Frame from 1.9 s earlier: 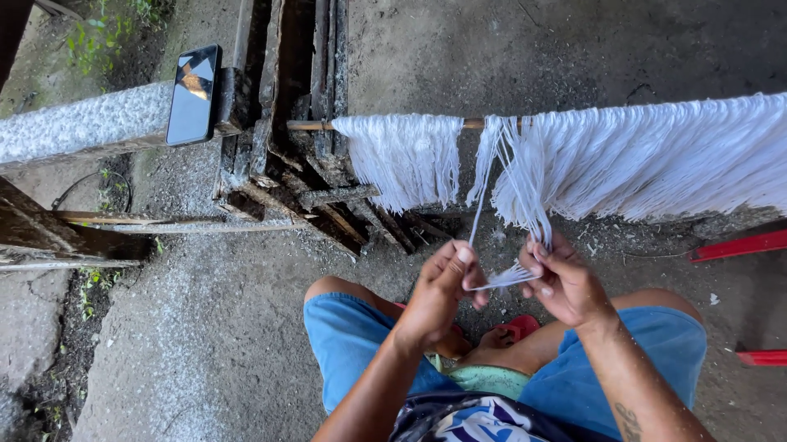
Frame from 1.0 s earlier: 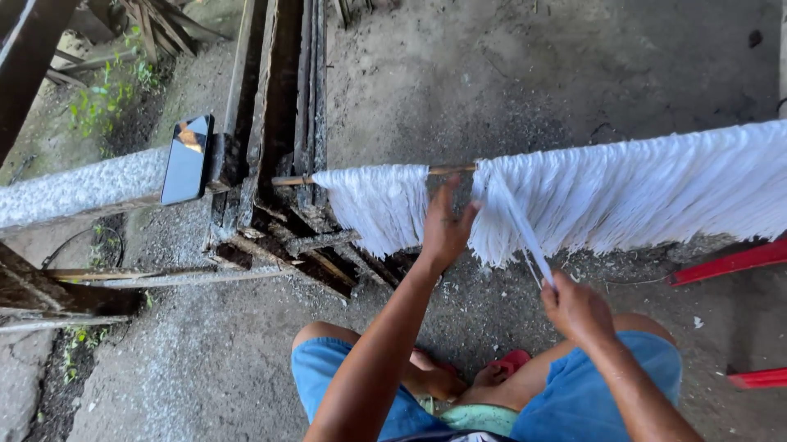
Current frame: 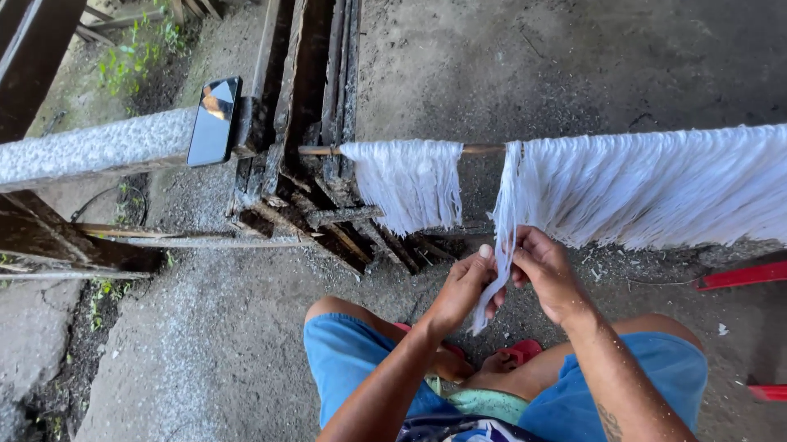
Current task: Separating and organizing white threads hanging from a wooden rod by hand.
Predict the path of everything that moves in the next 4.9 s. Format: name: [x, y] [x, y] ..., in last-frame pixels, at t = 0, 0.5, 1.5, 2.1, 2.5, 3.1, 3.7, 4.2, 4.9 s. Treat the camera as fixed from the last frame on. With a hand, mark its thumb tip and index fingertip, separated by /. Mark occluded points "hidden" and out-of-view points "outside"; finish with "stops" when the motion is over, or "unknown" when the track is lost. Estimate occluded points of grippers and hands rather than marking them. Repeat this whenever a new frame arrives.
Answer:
bunch of white threads: [504, 227] [500, 226] [495, 216] [504, 232] [501, 224] [495, 215] [500, 222] [526, 201] [508, 223]
left hand: [485, 243]/[504, 276] [480, 249]/[494, 264] [476, 256]/[488, 287] [502, 250]/[506, 245] [509, 251]/[502, 250] [474, 241]/[478, 251] [489, 267]/[485, 269] [454, 266]/[459, 274] [489, 285]/[484, 290]
right hand: [506, 247]/[502, 245] [509, 240]/[510, 248] [474, 238]/[472, 231] [489, 291]/[487, 300] [507, 255]/[497, 248] [539, 231]/[540, 233] [511, 241]/[499, 257] [555, 240]/[551, 247] [490, 276]/[490, 275]

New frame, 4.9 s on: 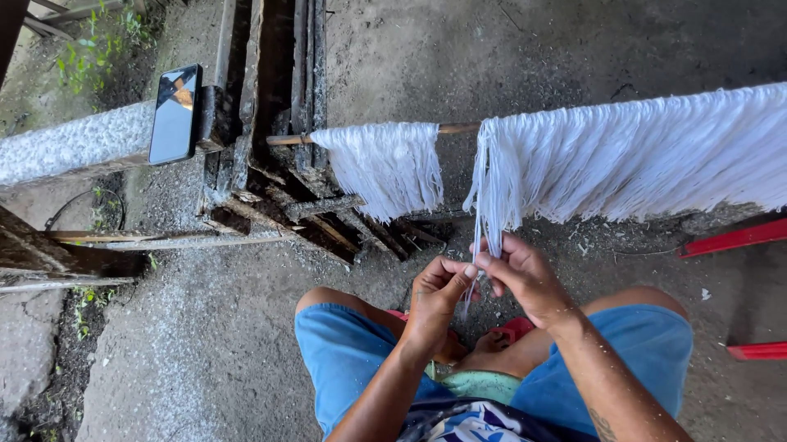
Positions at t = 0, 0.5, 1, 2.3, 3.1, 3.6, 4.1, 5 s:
bunch of white threads: [491, 203] [524, 190] [488, 218] [485, 211] [511, 205] [473, 197] [495, 214] [489, 208]
left hand: [475, 267]/[470, 272] [435, 264]/[439, 269] [470, 223]/[484, 221] [483, 281]/[487, 298] [472, 207]/[471, 202] [464, 222]/[467, 218] [476, 254]/[485, 241] [477, 258]/[473, 261]
right hand: [474, 258]/[475, 256] [547, 240]/[544, 243] [481, 285]/[472, 307] [484, 262]/[475, 272] [510, 266]/[509, 285] [543, 262]/[546, 237] [498, 236]/[498, 244] [480, 247]/[479, 246]

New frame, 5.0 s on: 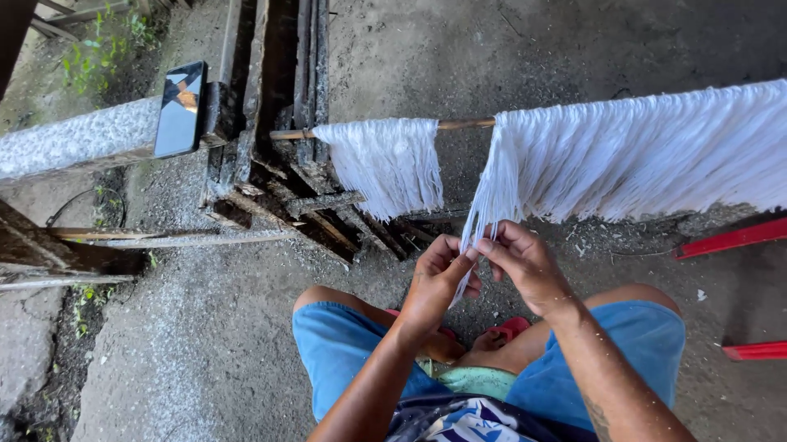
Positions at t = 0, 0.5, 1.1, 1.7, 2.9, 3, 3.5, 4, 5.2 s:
bunch of white threads: [487, 203] [486, 193] [493, 198] [521, 195] [517, 200] stops
left hand: [475, 251]/[471, 255] [433, 239]/[442, 245] [462, 255]/[470, 262] [462, 255]/[463, 257] [483, 272]/[483, 264] [488, 277]/[488, 271] [489, 280]/[489, 276] [490, 241]/[495, 245] [485, 169]/[477, 166]
right hand: [478, 241]/[477, 240] [518, 240]/[518, 242] [473, 245]/[476, 249] [518, 237]/[518, 237] [502, 257]/[500, 258] [501, 258]/[498, 257] [497, 256]/[494, 253] [494, 259]/[491, 264] [518, 264]/[518, 288]

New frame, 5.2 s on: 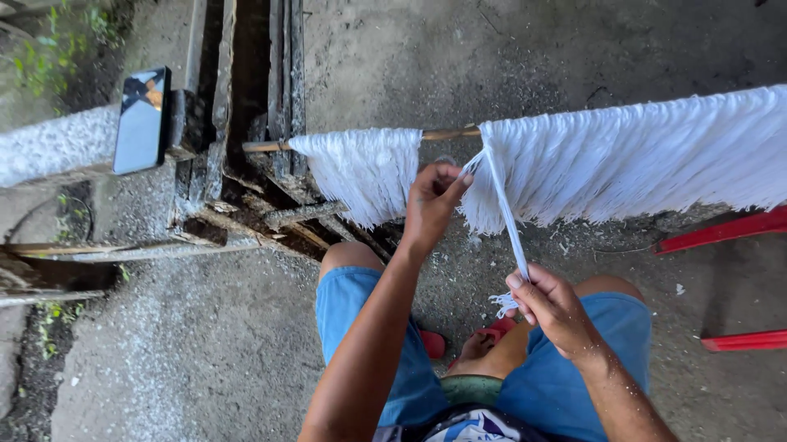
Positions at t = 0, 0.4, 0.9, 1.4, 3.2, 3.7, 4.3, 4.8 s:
bunch of white threads: [504, 206] [497, 212] [499, 205] [516, 202] [486, 181] [486, 181] [486, 181] [450, 161]
left hand: [473, 178]/[465, 174] [467, 249]/[464, 250] [475, 256]/[466, 256] [443, 311]/[449, 328] [32, 229]/[19, 216] unknown
right hand: [510, 276]/[511, 300] [484, 251]/[477, 245] [466, 240]/[464, 241] [522, 222]/[526, 215] unknown

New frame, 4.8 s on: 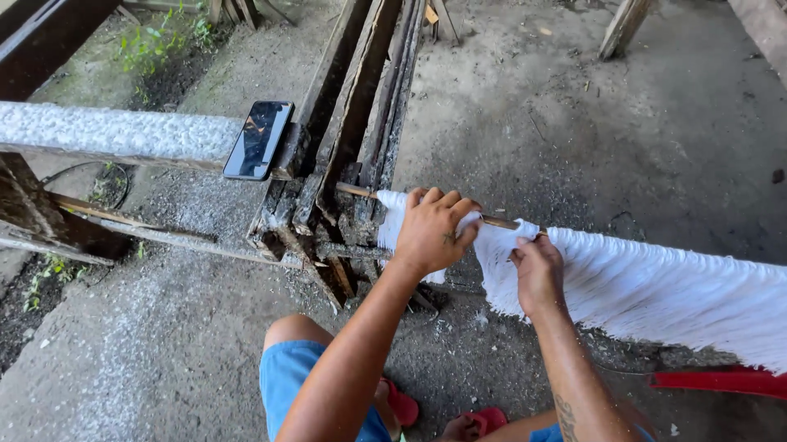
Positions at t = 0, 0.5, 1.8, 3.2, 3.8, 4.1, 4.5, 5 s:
bunch of white threads: [502, 252] [503, 261] [487, 277] [492, 295] [497, 284] [490, 283] [506, 300] [510, 306]
left hand: [479, 225]/[472, 212] [469, 235]/[467, 217] [462, 319]/[466, 331] [485, 253]/[491, 266] [473, 293]/[483, 306] [473, 310]/[491, 332] [468, 314]/[456, 288] [518, 322]/[513, 310]
right hand: [516, 235]/[523, 237] [502, 248]/[491, 252] [488, 292]/[476, 310] [502, 241]/[501, 241] [481, 302]/[472, 308] [483, 284]/[484, 298] [487, 336]/[469, 346] [508, 346]/[498, 344]

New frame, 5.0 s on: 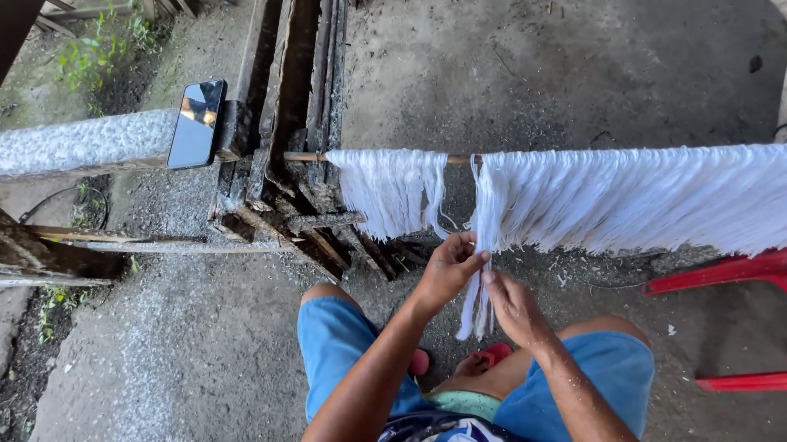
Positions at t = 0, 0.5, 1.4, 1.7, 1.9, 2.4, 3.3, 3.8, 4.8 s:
bunch of white threads: [483, 239] [477, 241] [467, 243] [472, 231] [472, 229] [476, 229] [485, 216] [485, 212] [482, 224]
left hand: [490, 252]/[485, 242] [477, 259]/[475, 268] [474, 293]/[468, 305] [468, 268]/[468, 276] [457, 261]/[457, 267] [458, 276]/[462, 280] [474, 264]/[471, 266] [488, 214]/[488, 215] [470, 261]/[481, 276]
right hand: [487, 277]/[481, 278] [482, 274]/[486, 272] [492, 274]/[485, 262] [464, 255]/[467, 261] [470, 256]/[474, 261] [497, 248]/[496, 246] [476, 223]/[481, 232] [484, 220]/[485, 225] [482, 245]/[486, 250]

